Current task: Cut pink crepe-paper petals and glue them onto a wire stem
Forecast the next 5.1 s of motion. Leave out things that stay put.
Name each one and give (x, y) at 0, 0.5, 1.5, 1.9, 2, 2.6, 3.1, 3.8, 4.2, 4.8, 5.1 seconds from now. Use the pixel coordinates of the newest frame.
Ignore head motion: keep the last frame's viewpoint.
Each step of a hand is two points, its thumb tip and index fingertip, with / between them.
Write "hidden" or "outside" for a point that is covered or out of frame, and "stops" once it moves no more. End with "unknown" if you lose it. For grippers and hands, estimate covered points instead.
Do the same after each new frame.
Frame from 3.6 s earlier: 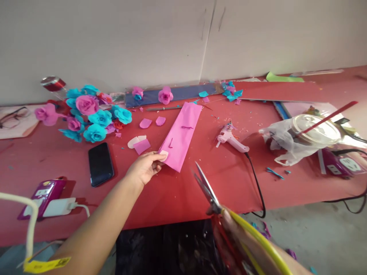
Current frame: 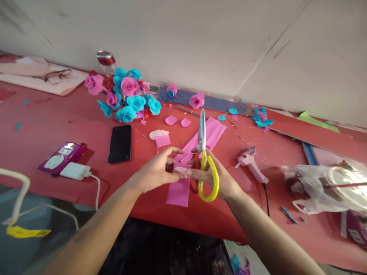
yellow and red handled scissors: (204, 157) (231, 146) (215, 152) (206, 159) (206, 160) (207, 161) (207, 161) (207, 161) (210, 165) (211, 156) (221, 146)
small pale petal template: (180, 170) (201, 142) (181, 131) (177, 130) (178, 132) (179, 133) (180, 135) (179, 136) (179, 139) (179, 137) (196, 143)
small pink crepe-paper petal stack: (179, 188) (195, 153) (177, 140) (172, 138) (173, 139) (175, 141) (173, 142) (171, 143) (171, 145) (172, 144) (191, 153)
left hand: (185, 175)/(185, 154) (206, 148)/(204, 145) (185, 134)/(183, 133) (182, 134)/(180, 132) (183, 135)/(181, 133) (184, 137)/(182, 136) (183, 137)/(182, 137) (182, 138)/(181, 137) (182, 141)/(180, 141) (183, 140)/(182, 138) (199, 146)/(197, 143)
right hand: (187, 171)/(194, 156) (212, 145)/(221, 138) (202, 161)/(212, 142) (195, 169)/(201, 150) (195, 168)/(200, 151) (197, 170)/(198, 156) (199, 167)/(201, 163) (201, 167)/(203, 166) (210, 173)/(205, 168) (203, 163)/(205, 159) (200, 152)/(211, 142)

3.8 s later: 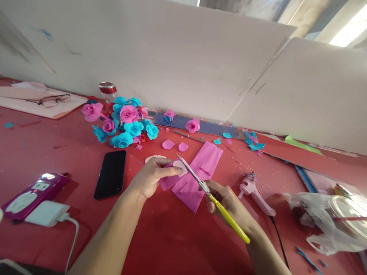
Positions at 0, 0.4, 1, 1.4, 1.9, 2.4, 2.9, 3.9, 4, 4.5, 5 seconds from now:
yellow and red handled scissors: (210, 196) (213, 199) (215, 189) (224, 177) (215, 184) (239, 180) (206, 199) (208, 200) (208, 199) hidden hidden
small pale petal template: (179, 167) (180, 171) (180, 169) (197, 174) (200, 195) (180, 154) (175, 144) (188, 159) (189, 159) (188, 159) (186, 160)
small pink crepe-paper petal stack: (171, 176) (171, 178) (172, 176) (193, 186) (203, 207) (190, 152) (182, 144) (195, 155) (195, 155) (193, 156) (189, 158)
left hand: (183, 171)/(181, 168) (183, 174)/(181, 173) (184, 172)/(182, 170) (201, 177)/(198, 174) (203, 194)/(201, 192) (180, 153)/(178, 152) (177, 145)/(174, 145) (190, 160)/(183, 161) (191, 160)/(183, 161) (190, 160)/(184, 161) (187, 160)/(181, 160)
right hand: (204, 204)/(207, 202) (214, 209)/(208, 204) (206, 198)/(207, 192) (203, 186)/(213, 172) (207, 201)/(206, 181) (229, 177)/(221, 170) (210, 195)/(191, 203) (207, 195)/(197, 205) (207, 197)/(196, 203) unknown

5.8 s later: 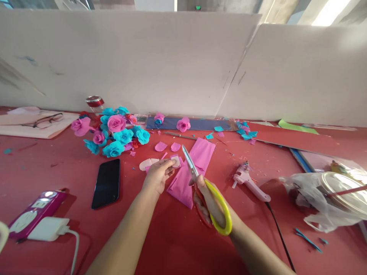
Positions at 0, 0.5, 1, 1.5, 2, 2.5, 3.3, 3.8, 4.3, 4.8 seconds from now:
yellow and red handled scissors: (200, 186) (219, 172) (222, 174) (225, 175) (206, 180) (201, 189) (207, 179) (216, 173) (222, 175) (222, 177)
small pale petal template: (175, 161) (192, 182) (195, 176) (198, 177) (172, 162) (174, 165) (178, 170) (191, 177) (194, 171) (193, 172)
small pink crepe-paper petal stack: (177, 162) (191, 183) (195, 178) (198, 178) (173, 164) (172, 163) (178, 171) (190, 179) (194, 173) (193, 172)
left hand: (175, 161)/(172, 160) (193, 182)/(190, 180) (199, 179)/(198, 177) (202, 178)/(204, 174) (177, 163)/(176, 162) (175, 167)/(174, 163) (182, 170)/(182, 167) (195, 181)/(191, 169) (197, 172)/(198, 168) (195, 171)/(195, 169)
right hand: (196, 177)/(193, 187) (199, 183)/(205, 166) (201, 179)/(207, 167) (201, 175)/(209, 167) (196, 195)/(201, 170) (192, 198)/(195, 181) (194, 188)/(199, 179) (199, 182)/(207, 169) (201, 178)/(213, 172) (200, 178)/(211, 171)

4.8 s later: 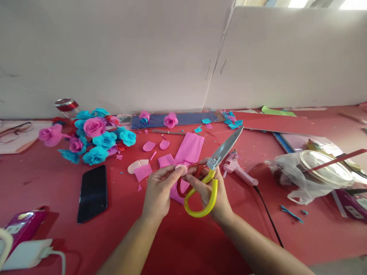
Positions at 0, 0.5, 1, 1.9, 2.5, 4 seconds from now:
yellow and red handled scissors: (210, 170) (192, 180) (191, 185) (194, 189) (197, 183) (197, 170)
small pale petal template: (181, 169) hidden hidden hidden (155, 174) (175, 182)
small pink crepe-paper petal stack: (181, 170) (158, 165) (159, 166) (153, 170) (153, 176) (173, 184)
left hand: (183, 168)/(183, 166) (160, 163)/(158, 162) (165, 167)/(162, 165) (163, 174)/(160, 170) (157, 174)/(157, 171) (177, 184)/(177, 168)
right hand: (188, 175)/(199, 165) (180, 196)/(185, 172) (181, 197)/(183, 179) (190, 194)/(188, 189) (192, 190)/(191, 184) (182, 185)/(189, 170)

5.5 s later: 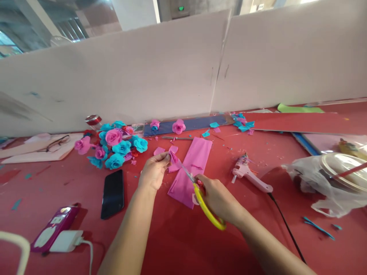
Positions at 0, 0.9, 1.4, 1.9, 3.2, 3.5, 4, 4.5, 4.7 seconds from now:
yellow and red handled scissors: (198, 189) (203, 206) stops
small pink crepe-paper petal stack: (173, 158) (188, 181) (188, 184) (187, 187) (193, 178) (189, 177) (188, 180) stops
left hand: (174, 156)/(172, 154) (187, 179)/(185, 176) (187, 180)/(185, 176) (186, 183)/(184, 179) (191, 180)/(192, 170) (188, 178)/(187, 174) (188, 181)/(187, 177) stops
right hand: (199, 192)/(196, 188) (191, 180)/(190, 182) (190, 184)/(190, 184) (191, 187)/(190, 187) (194, 182)/(191, 175) (192, 183)/(193, 178) (192, 182)/(194, 186) (192, 185)/(191, 187) (192, 183)/(191, 187)

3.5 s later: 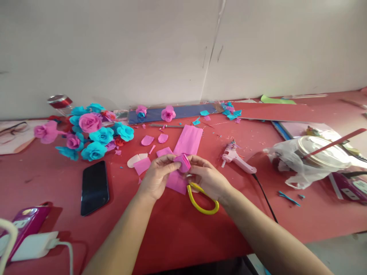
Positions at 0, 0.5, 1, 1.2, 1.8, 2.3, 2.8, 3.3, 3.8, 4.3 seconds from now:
small pink crepe-paper petal stack: (182, 163) (182, 166) (181, 168) (181, 168) (182, 169) (163, 137) (172, 140) stops
pink crepe-paper rectangular offcut: (164, 152) (164, 152) (164, 152) (164, 152) (164, 152) (164, 152) (164, 152) (164, 153) (167, 163) (172, 179)
left hand: (181, 163)/(180, 160) (181, 166)/(179, 163) (180, 168)/(178, 164) (180, 168)/(178, 163) (180, 169)/(180, 165) (164, 138)/(162, 137) (166, 135)/(168, 135) (159, 154)/(159, 150) unknown
right hand: (185, 168)/(186, 164) (187, 167)/(188, 170) (186, 169)/(185, 172) (186, 168)/(185, 171) (185, 170)/(185, 174) (189, 178)/(181, 178) (189, 179)/(179, 180) (199, 182)/(198, 180) (207, 194)/(205, 186) (177, 181)/(175, 173)

